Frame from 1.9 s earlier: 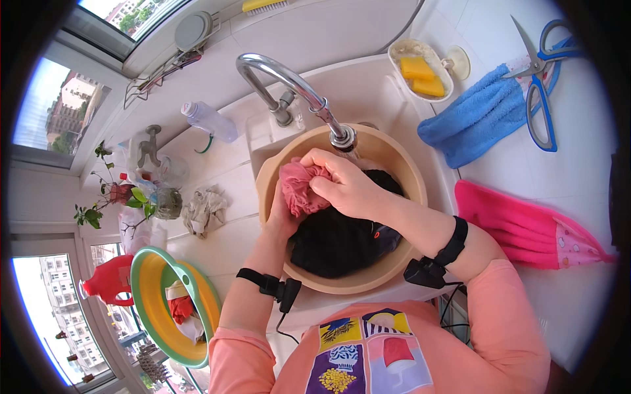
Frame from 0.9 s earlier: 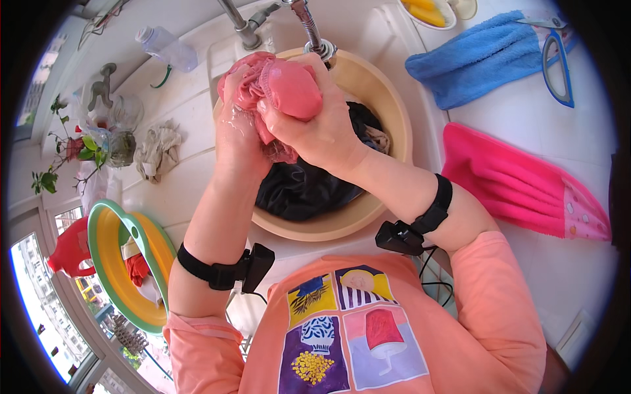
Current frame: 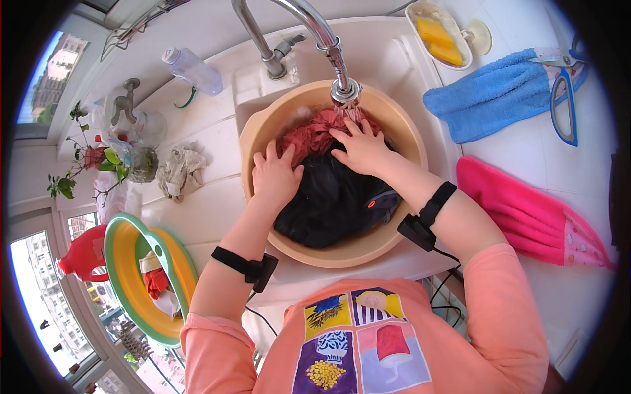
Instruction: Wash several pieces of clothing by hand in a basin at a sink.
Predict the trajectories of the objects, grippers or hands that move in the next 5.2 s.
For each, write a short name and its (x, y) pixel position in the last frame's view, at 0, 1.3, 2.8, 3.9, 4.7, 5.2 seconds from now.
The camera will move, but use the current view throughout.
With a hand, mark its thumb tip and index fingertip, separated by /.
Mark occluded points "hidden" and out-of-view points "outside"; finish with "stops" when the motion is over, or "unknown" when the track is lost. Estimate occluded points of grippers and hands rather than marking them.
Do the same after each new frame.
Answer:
coral pink garment: (320, 133) (288, 152) (314, 141) (316, 139) (342, 130) (318, 136)
left hand: (302, 167)/(291, 144) (252, 126)/(291, 117) (305, 161)/(292, 149) (308, 157)/(284, 135) (347, 101)/(331, 88) (328, 133)/(304, 91)
right hand: (338, 151)/(334, 127) (276, 142)/(275, 120) (338, 91)/(369, 75) (349, 102)/(362, 81) (371, 109)/(356, 98) (339, 136)/(342, 114)

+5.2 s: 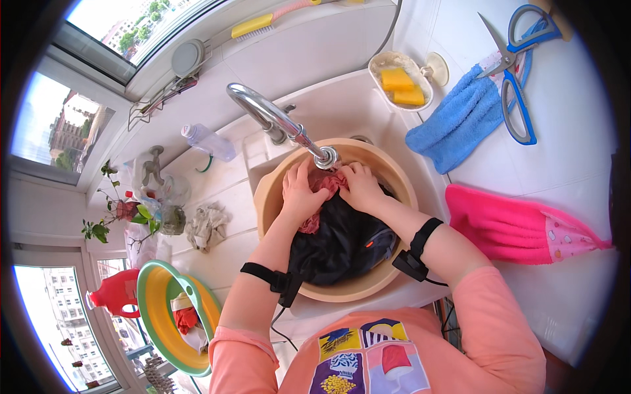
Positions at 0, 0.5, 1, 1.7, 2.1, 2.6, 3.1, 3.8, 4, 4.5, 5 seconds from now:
coral pink garment: (323, 189) (318, 186) (297, 211) (298, 208) (319, 202) (326, 191) (320, 202) (288, 214) (290, 221) (295, 219) (315, 217)
left hand: (331, 186)/(306, 152) (307, 185)/(294, 181) (275, 183)/(303, 180) (282, 196)/(302, 182) (304, 192)/(298, 190) (335, 207)/(323, 185) (301, 183)/(309, 186) (261, 177)/(288, 165) (261, 179)/(286, 175) (275, 178)/(295, 175) (288, 198)/(274, 191)
right hand: (342, 187)/(342, 167) (338, 157)/(339, 158) (304, 204)/(300, 202) (284, 236)/(282, 211) (338, 201)/(330, 181) (337, 193)/(343, 175) (335, 201)/(326, 193) (285, 258)/(271, 199) (287, 247)/(279, 205) (289, 235)/(285, 206) (334, 205)/(343, 172)

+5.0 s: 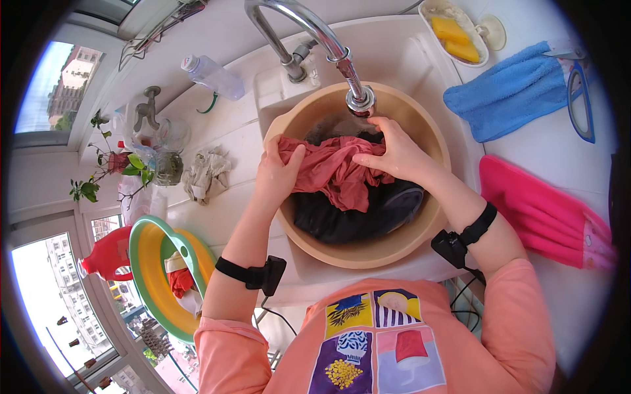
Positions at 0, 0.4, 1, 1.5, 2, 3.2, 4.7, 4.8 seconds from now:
coral pink garment: (333, 169) (344, 154) (349, 157) (349, 149) (348, 159) (349, 167) stops
bright pink hand towel: (540, 215) (540, 215) (540, 215) (540, 215) (557, 201) (542, 268) (557, 251) (559, 251)
left hand: (302, 146)/(285, 137) (350, 195)/(330, 160) (355, 200)/(339, 169) (343, 189)/(327, 156) (395, 178)/(400, 154) (542, 19)/(536, 5) (482, 266)/(496, 249) (472, 314)/(500, 292)
right hand: (357, 157)/(369, 121) (379, 101)/(378, 99) (317, 41)/(320, 38) (378, 49)/(364, 48) (490, 188)/(499, 166) (450, 286)/(446, 263) (577, 198)/(587, 176) (589, 180)/(596, 155)

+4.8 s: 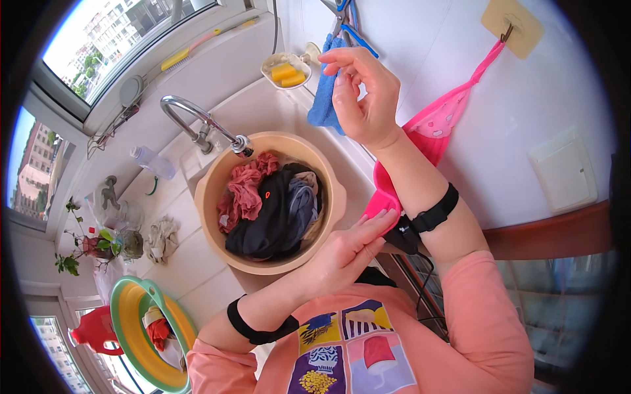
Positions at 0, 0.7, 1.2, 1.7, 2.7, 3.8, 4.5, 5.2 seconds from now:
coral pink garment: (246, 188) (246, 188) (246, 188) (239, 186) (261, 188) (249, 186) (248, 187) (241, 201)
bright pink hand towel: (419, 143) (390, 159) (420, 143) (406, 141) stops
left hand: (377, 238)/(391, 209) (340, 230)/(340, 185) (339, 226)/(342, 180) (251, 208)/(242, 195) (269, 200)/(266, 182) (285, 226)/(259, 187) (284, 229)/(264, 202) (317, 249)/(316, 231)
right hand: (340, 74)/(326, 59) (360, 53)/(346, 40) (331, 54)/(318, 47) (321, 168)/(321, 159) (289, 186)/(284, 179) (279, 191)/(270, 173) (267, 178)/(267, 166) (276, 208)/(253, 199)

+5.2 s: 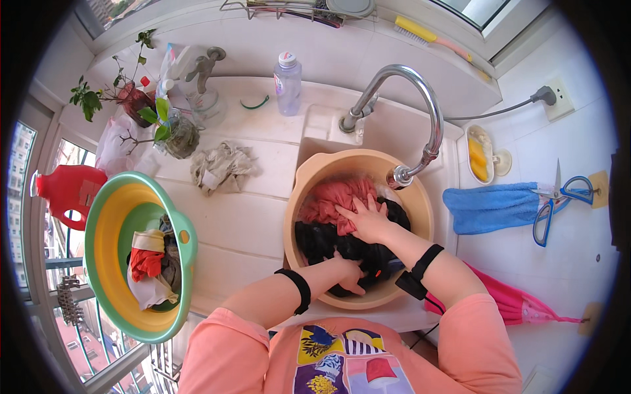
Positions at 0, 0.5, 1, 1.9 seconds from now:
coral pink garment: (335, 202) (338, 190) (350, 209) (336, 194)
left hand: (359, 293)/(363, 273) (336, 197)/(334, 196) (320, 171)/(352, 179) (335, 209)/(322, 186)
right hand: (354, 230)/(341, 204) (350, 196)/(351, 189) (364, 214)/(365, 191) (352, 204)/(351, 178)

